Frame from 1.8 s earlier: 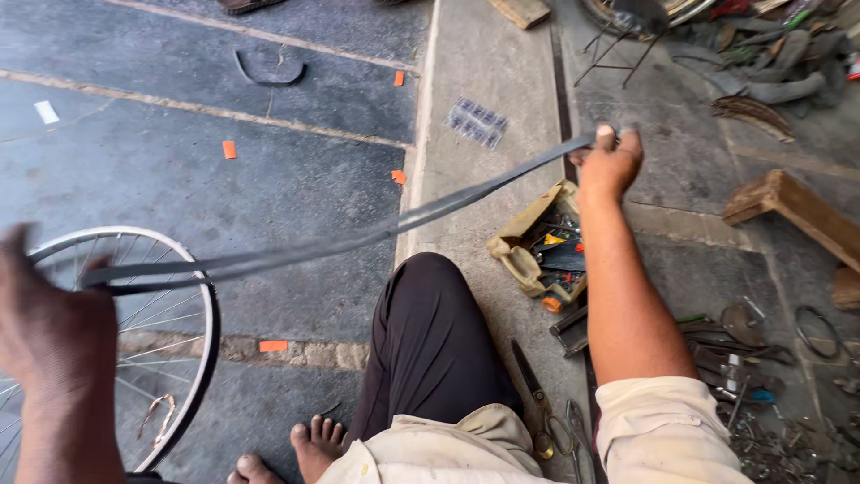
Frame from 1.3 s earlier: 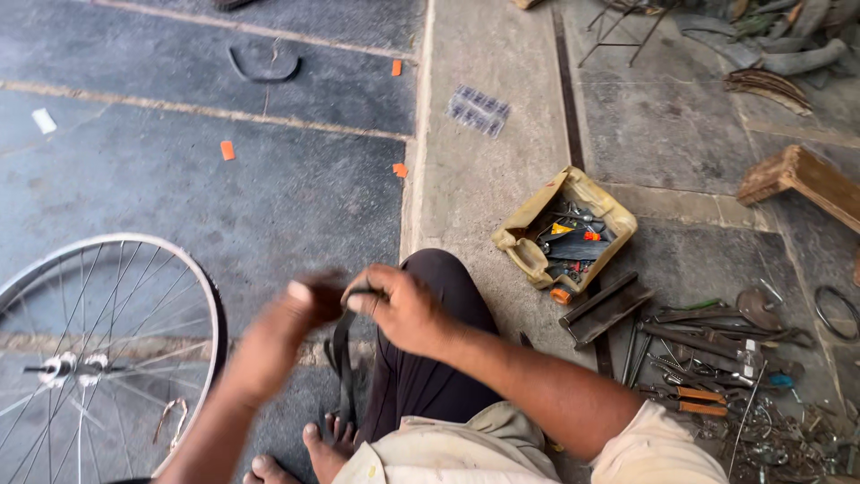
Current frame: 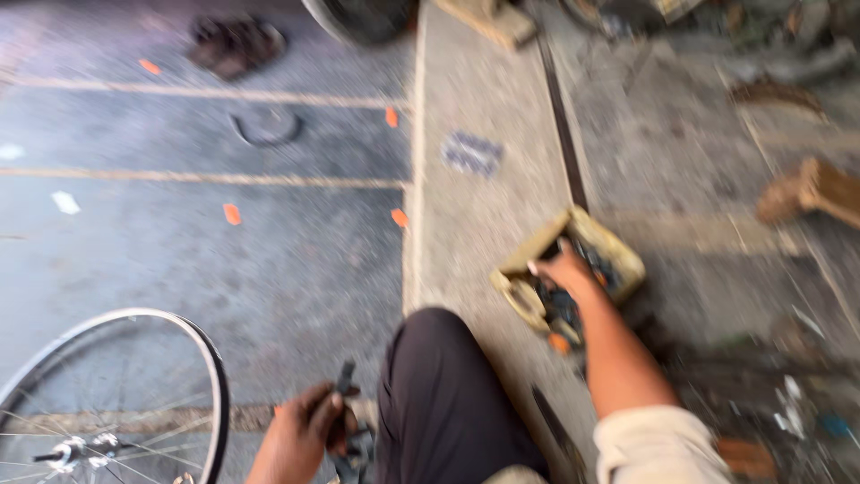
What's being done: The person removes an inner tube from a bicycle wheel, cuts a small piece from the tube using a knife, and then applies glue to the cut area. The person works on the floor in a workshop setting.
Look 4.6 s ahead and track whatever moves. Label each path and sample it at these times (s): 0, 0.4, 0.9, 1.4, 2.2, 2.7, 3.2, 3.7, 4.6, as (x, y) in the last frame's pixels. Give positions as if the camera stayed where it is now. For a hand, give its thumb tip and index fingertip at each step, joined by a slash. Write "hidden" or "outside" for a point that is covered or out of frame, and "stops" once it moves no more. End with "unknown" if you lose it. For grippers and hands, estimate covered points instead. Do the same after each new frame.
black rubber strip: (345, 390) (358, 394) (328, 390) (337, 392) (318, 416) (311, 389) (321, 458) hidden hidden
grey sandpaper-wrapped wooden block: hidden hidden (581, 258) (549, 288) (335, 441) (341, 426) (339, 465) (353, 433) (352, 405)
left hand: (340, 396)/(352, 402) (352, 403)/(362, 404) (320, 409)/(317, 356) (330, 406)/(336, 375) (307, 402)/(309, 389) (311, 411)/(313, 393) (312, 407)/(317, 392) (331, 412)/(334, 387) (339, 414)/(345, 388)
right hand: (532, 269)/(563, 242) (521, 266)/(550, 243) (598, 257)/(602, 257) (544, 270)/(533, 277) (317, 438)/(328, 352) (335, 403)/(350, 329) (329, 429)/(339, 354) (343, 410)/(348, 346) (335, 373)/(343, 315)

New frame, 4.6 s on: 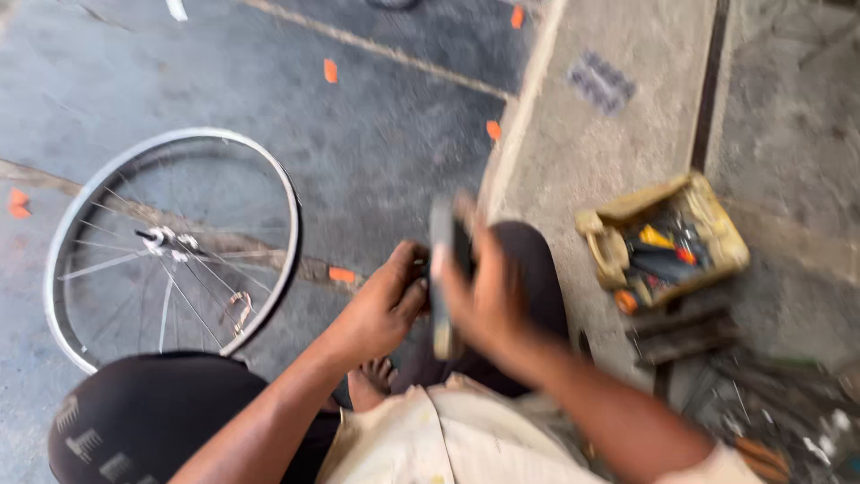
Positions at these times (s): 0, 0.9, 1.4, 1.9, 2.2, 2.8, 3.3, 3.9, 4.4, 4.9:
black rubber strip: hidden (426, 304) (435, 305) (435, 279) (411, 309) (435, 284) (432, 267) (412, 300) (417, 313) (412, 315)
grey sandpaper-wrapped wooden block: (449, 277) (450, 247) (457, 226) (475, 212) (437, 289) (474, 213) (480, 214) (443, 318) (444, 328) (442, 307)
left hand: (427, 283)/(437, 261) (430, 279)/(430, 268) (427, 281)/(428, 267) (433, 281)/(436, 272) (418, 281)/(429, 262) (428, 282)/(441, 265) (424, 282)/(428, 271) (415, 274)/(419, 264) (420, 281)/(428, 266) (420, 283)/(429, 262)
right hand: (441, 241)/(464, 188) (444, 225)/(471, 176) (451, 207)/(483, 157) (471, 192)/(502, 149) (427, 272)/(453, 209) (468, 194)/(501, 152) (476, 194)/(518, 149) (438, 310)/(466, 243) (441, 296)/(469, 236) (433, 295)/(458, 233)

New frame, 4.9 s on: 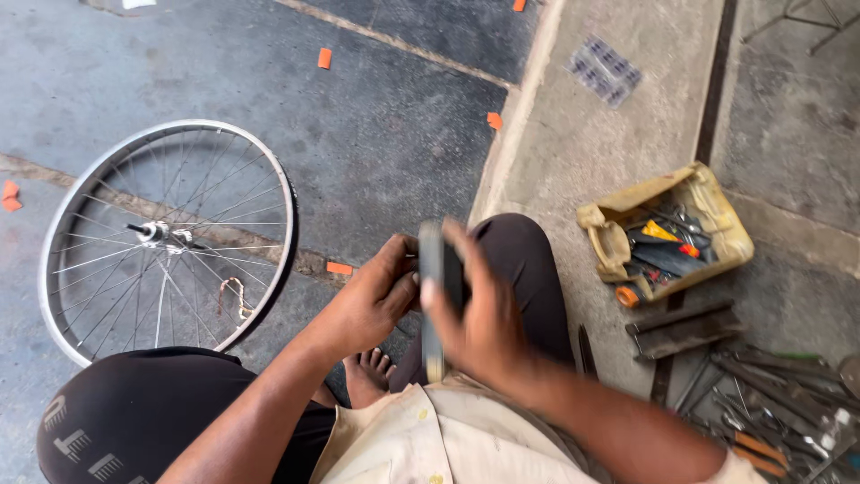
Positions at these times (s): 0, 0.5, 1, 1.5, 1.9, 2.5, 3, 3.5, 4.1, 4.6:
black rubber strip: (408, 307) (410, 245) (422, 260) (390, 249) (403, 325) (430, 268) (432, 255) (429, 257) (418, 305) hidden
grey sandpaper-wrapped wooden block: (438, 298) (463, 253) (456, 258) (456, 252) (426, 266) (472, 203) (485, 194) (479, 229) (445, 308) (452, 251)
left hand: (416, 274)/(425, 253) (403, 254)/(408, 221) (415, 268)/(415, 264) (387, 257)/(394, 251) (407, 278)/(409, 257) (425, 282)/(428, 268) (424, 276)/(432, 263) (420, 274)/(433, 250) (421, 272)/(428, 257) (428, 273)/(430, 258)
right hand: (429, 286)/(453, 222) (469, 236)/(461, 193) (431, 258)/(446, 197) (452, 238)/(482, 176) (421, 242)/(446, 188) (466, 190)/(496, 149) (478, 177)/(513, 134) (478, 208)/(510, 162) (443, 271)/(469, 210) (445, 228)/(473, 173)

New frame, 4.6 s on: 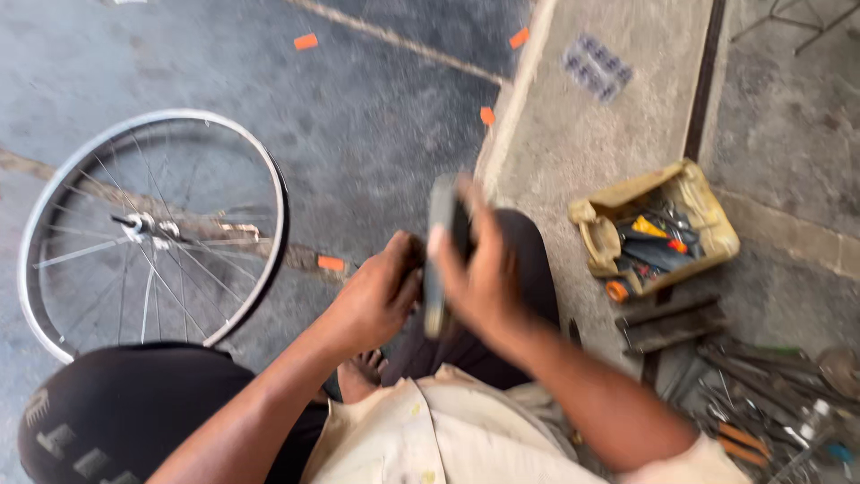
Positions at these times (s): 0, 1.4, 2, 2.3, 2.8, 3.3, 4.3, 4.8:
black rubber strip: hidden hidden (386, 245) (422, 271) (391, 244) (389, 244) (387, 244) (419, 260)
grey sandpaper-wrapped wooden block: (443, 255) (455, 218) (426, 285) (466, 227) (424, 276) (431, 266) (571, 263) (570, 268)
left hand: (419, 277)/(422, 263) (418, 287)/(430, 264) (385, 269)/(395, 244) (408, 288)/(413, 273) (386, 263)/(394, 245) (410, 279)/(414, 267) (385, 249)/(388, 248) (413, 268)/(426, 244)
right hand: (436, 232)/(465, 179) (451, 198)/(477, 153) (428, 275)/(451, 215) (458, 211)/(495, 161) (422, 268)/(446, 204) (426, 237)/(447, 187) (569, 267)/(594, 224) (502, 244)/(500, 228)

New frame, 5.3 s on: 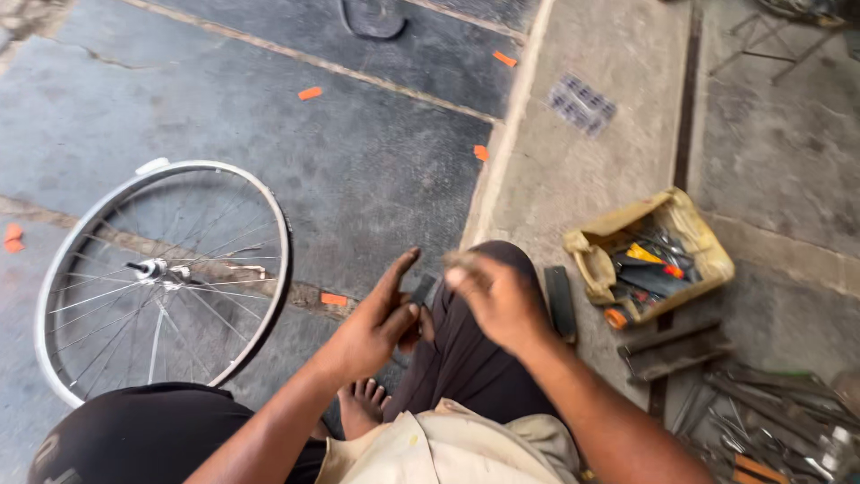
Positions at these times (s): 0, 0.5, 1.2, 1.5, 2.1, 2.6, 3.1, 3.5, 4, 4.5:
black rubber strip: (421, 294) (437, 309) (403, 304) (413, 320) (402, 308) (397, 312) (399, 315) (406, 308) (407, 314) (402, 306)
yellow and red glue tube: (653, 259) (653, 259) (653, 259) (653, 259) (584, 219) (436, 294) (437, 300) (438, 290) (440, 293) (433, 279)
left hand: (415, 309)/(415, 251) (427, 314)/(431, 325) (399, 306)/(403, 318) (408, 317)/(405, 331) (403, 294)/(415, 293) (393, 289)/(405, 291) (400, 290)/(409, 293) (403, 277)/(413, 279) (402, 276)/(415, 279) (395, 275)/(408, 279)
right hand: (459, 275)/(459, 263) (427, 306)/(442, 311) (683, 237)/(688, 239) (645, 245)/(646, 242) (593, 228)/(588, 235) (478, 283)/(479, 268) (471, 294)/(469, 276) (471, 278)/(472, 255) (470, 302)/(466, 288) (539, 291)/(531, 283)

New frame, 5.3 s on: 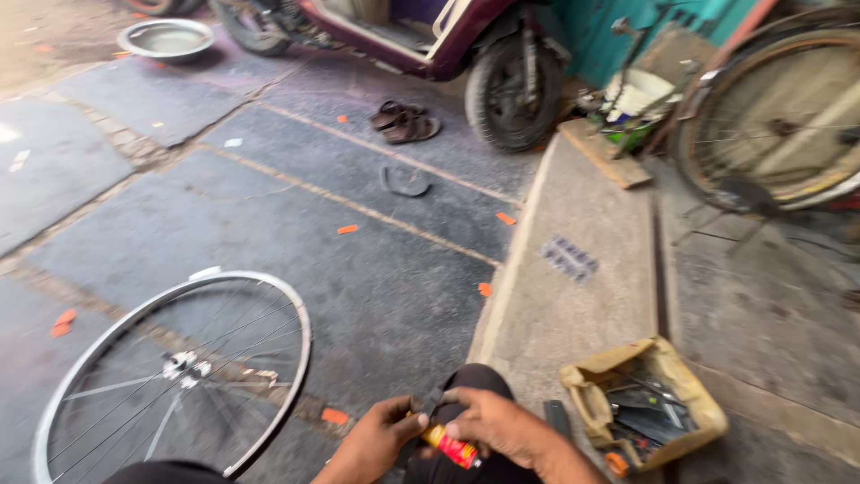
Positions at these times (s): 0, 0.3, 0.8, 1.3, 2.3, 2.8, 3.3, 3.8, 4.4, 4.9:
black rubber strip: (427, 410) (426, 401) (436, 393) (430, 393) (432, 395) (433, 394) (439, 392) (428, 417) (412, 419) (410, 414)
yellow and red glue tube: (451, 445) (452, 439) (474, 338) (460, 344) (458, 348) (466, 342) (468, 338) (453, 443) (439, 424) (438, 418)
left hand: (427, 417)/(434, 423) (425, 402)/(434, 405) (419, 389)/(428, 385) (427, 394)/(438, 393) (427, 395)/(438, 397) (427, 398)/(436, 384) (428, 398)/(437, 386) (430, 412)/(434, 414) (415, 402)/(417, 402) (413, 400)/(411, 399)
right hand: (448, 428)/(441, 401) (445, 431)/(429, 400) (467, 343)/(477, 324) (457, 341)/(463, 334) (447, 352)/(466, 334) (459, 340)/(473, 332) (459, 335)/(474, 327) (441, 417)/(427, 385) (542, 454)/(537, 447) (495, 423)/(497, 409)

